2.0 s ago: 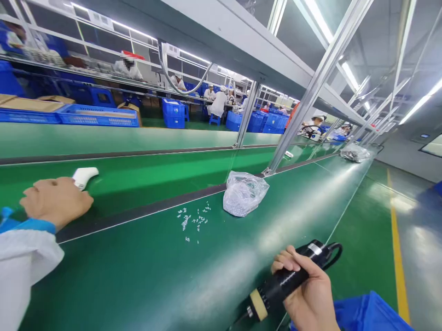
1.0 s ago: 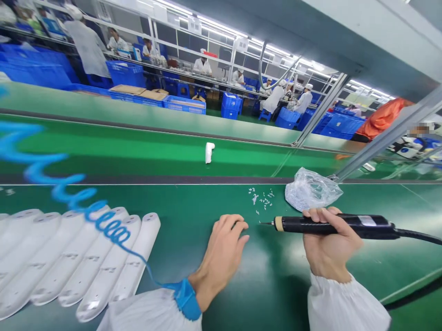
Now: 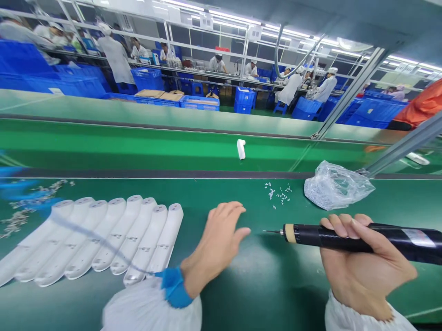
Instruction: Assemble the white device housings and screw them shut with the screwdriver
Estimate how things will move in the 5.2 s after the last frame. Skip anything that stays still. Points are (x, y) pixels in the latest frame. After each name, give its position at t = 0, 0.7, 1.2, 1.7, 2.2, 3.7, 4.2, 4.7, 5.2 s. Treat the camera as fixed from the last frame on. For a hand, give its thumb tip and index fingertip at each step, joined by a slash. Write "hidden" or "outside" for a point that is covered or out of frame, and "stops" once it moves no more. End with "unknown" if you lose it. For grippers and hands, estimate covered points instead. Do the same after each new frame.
black electric screwdriver: (366, 240) (380, 249) (349, 243) (332, 231) (303, 203) (353, 196) (351, 196) (366, 206) (377, 213)
white device housing: (166, 241) (251, 230) (251, 232) (249, 232) (249, 232) (253, 236) (251, 237) (255, 249) (255, 249)
left hand: (243, 225)/(243, 210) (243, 201)/(235, 203) (250, 207)/(248, 197) (251, 207)/(249, 198) (250, 208)/(249, 201) (254, 212)/(253, 206) (254, 213)/(253, 207) (261, 214)/(263, 203) (280, 212)/(282, 217)
right hand: (356, 223)/(365, 228) (379, 233)/(401, 238) (321, 232)/(333, 228) (299, 222)/(312, 220) (265, 204)/(279, 204) (336, 185)/(350, 187) (341, 184)/(352, 192) (351, 195)/(363, 199) (360, 203)/(371, 206)

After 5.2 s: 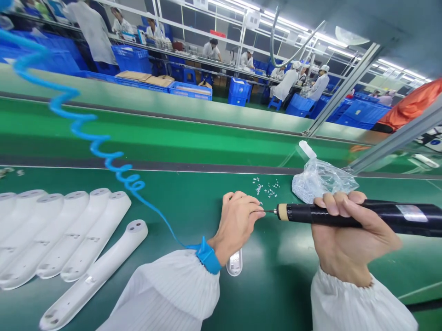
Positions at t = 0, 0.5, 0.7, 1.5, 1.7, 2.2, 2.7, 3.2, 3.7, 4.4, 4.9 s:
black electric screwdriver: (363, 215) (357, 216) (356, 218) (356, 219) (356, 220) (357, 248) (333, 290) (316, 275) (326, 251) (358, 238) (347, 238)
white device housing: (235, 253) (235, 253) (235, 253) (235, 253) (235, 253) (237, 232) (232, 235) (233, 234) (235, 234) (198, 180) (190, 134)
left hand: (265, 210)/(267, 215) (267, 215)/(265, 219) (268, 216)/(263, 220) (268, 217)/(256, 220) (267, 217)/(256, 220) (238, 206)/(241, 197) (239, 206)/(241, 196) (239, 206)/(241, 197) (239, 205)/(240, 197) (189, 193)/(193, 183) (201, 144)/(195, 138)
right hand: (347, 204)/(357, 207) (342, 205)/(353, 209) (341, 207)/(352, 210) (339, 208)/(350, 211) (339, 209)/(349, 211) (361, 238)/(381, 238) (319, 281)/(347, 278) (276, 260)/(299, 263) (296, 241)/(315, 243) (341, 225)/(352, 228) (338, 227)/(352, 228)

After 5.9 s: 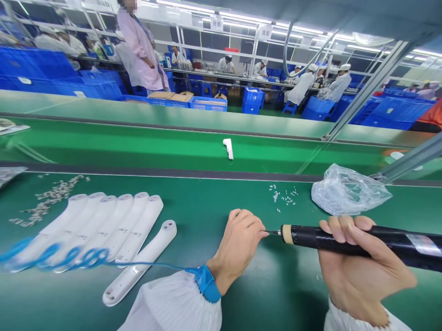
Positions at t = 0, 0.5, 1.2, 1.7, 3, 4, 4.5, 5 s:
black electric screwdriver: (366, 243) (360, 247) (388, 258) (363, 250) (363, 220) (367, 206) (390, 219) (380, 226)
white device housing: (141, 262) (141, 262) (257, 243) (261, 242) (250, 246) (250, 235) (249, 247) (249, 247)
left hand: (269, 230)/(267, 235) (250, 232)/(248, 219) (258, 209)/(251, 209) (260, 212)/(258, 208) (260, 219)/(259, 211) (254, 209)/(253, 204) (265, 220)/(269, 214) (271, 219)/(275, 229)
right hand: (355, 228)/(367, 232) (358, 231)/(371, 239) (377, 244)/(405, 246) (324, 235)/(340, 234) (338, 209)/(352, 209) (347, 193)/(363, 196) (364, 203)/(380, 209) (368, 210)/(384, 216)

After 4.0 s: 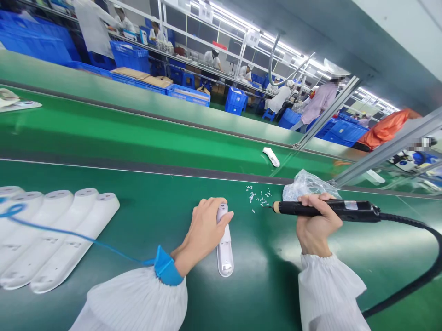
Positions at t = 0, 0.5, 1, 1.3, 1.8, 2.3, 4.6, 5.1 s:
black electric screwdriver: (326, 210) (344, 220) (338, 226) (340, 232) (328, 303) (321, 301) (322, 228) (322, 228)
white device housing: (224, 241) (222, 255) (222, 255) (222, 255) (221, 248) (219, 248) (233, 135) (233, 135)
white housing shell with angled head: (8, 97) (8, 97) (8, 97) (8, 97) (8, 97) (8, 97) (8, 97) (162, 117)
flat white housing cover: (21, 106) (21, 106) (21, 106) (21, 106) (21, 106) (21, 106) (21, 106) (169, 122)
left hand: (230, 212)/(229, 206) (239, 223)/(244, 217) (246, 223)/(248, 232) (239, 218)/(243, 207) (228, 217)/(233, 206) (228, 218)/(233, 207) (185, 162)/(184, 155) (158, 137)/(150, 134)
right hand: (313, 197)/(324, 201) (325, 207)/(337, 212) (329, 214)/(340, 219) (338, 219)/(348, 225) (308, 312)/(339, 315) (320, 322)/(312, 315) unknown

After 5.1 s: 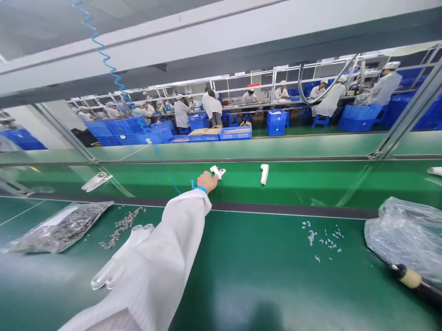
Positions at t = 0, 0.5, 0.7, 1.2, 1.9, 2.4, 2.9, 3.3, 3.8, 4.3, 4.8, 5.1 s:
white housing shell with angled head: (215, 172) (226, 164) hidden (257, 239) (286, 253) (274, 235) (274, 233) (276, 238) (278, 243) (276, 242) (273, 244) (272, 244)
flat white housing cover: (220, 174) (238, 163) hidden (260, 259) (268, 241) (265, 235) (264, 236) (271, 243) (267, 240) (266, 240) stops
left hand: (216, 177)/(211, 175) (230, 170)/(230, 173) (235, 190)/(242, 195) (276, 257)/(273, 244) (275, 251)/(274, 238) (269, 247)/(272, 232) (275, 257)/(275, 230) (285, 259)/(280, 230) (270, 241)/(280, 236) (274, 246)/(279, 237) stops

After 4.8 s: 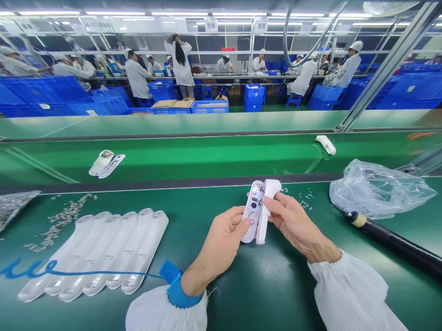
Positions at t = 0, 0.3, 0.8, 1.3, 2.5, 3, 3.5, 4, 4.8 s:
white housing shell with angled head: (267, 210) (266, 210) (264, 204) (265, 198) (263, 216) (255, 207) (252, 222) (245, 224) (173, 227)
flat white housing cover: (253, 211) (252, 211) (251, 204) (251, 202) (262, 216) (250, 212) (248, 227) (244, 225) (173, 227)
left hand: (256, 218)/(259, 207) (255, 218)/(258, 208) (248, 214)/(253, 201) (252, 216)/(256, 197) (256, 210)/(275, 228) (256, 219)/(255, 208) (254, 210)/(258, 229) (248, 210)/(254, 224) (190, 223)/(183, 228)
right hand: (264, 196)/(254, 194) (264, 196)/(255, 193) (265, 198)/(255, 192) (265, 199)/(257, 189) (260, 198)/(261, 207) (269, 190)/(248, 194) (264, 196)/(251, 197) (261, 196)/(249, 199) (267, 192)/(261, 192)

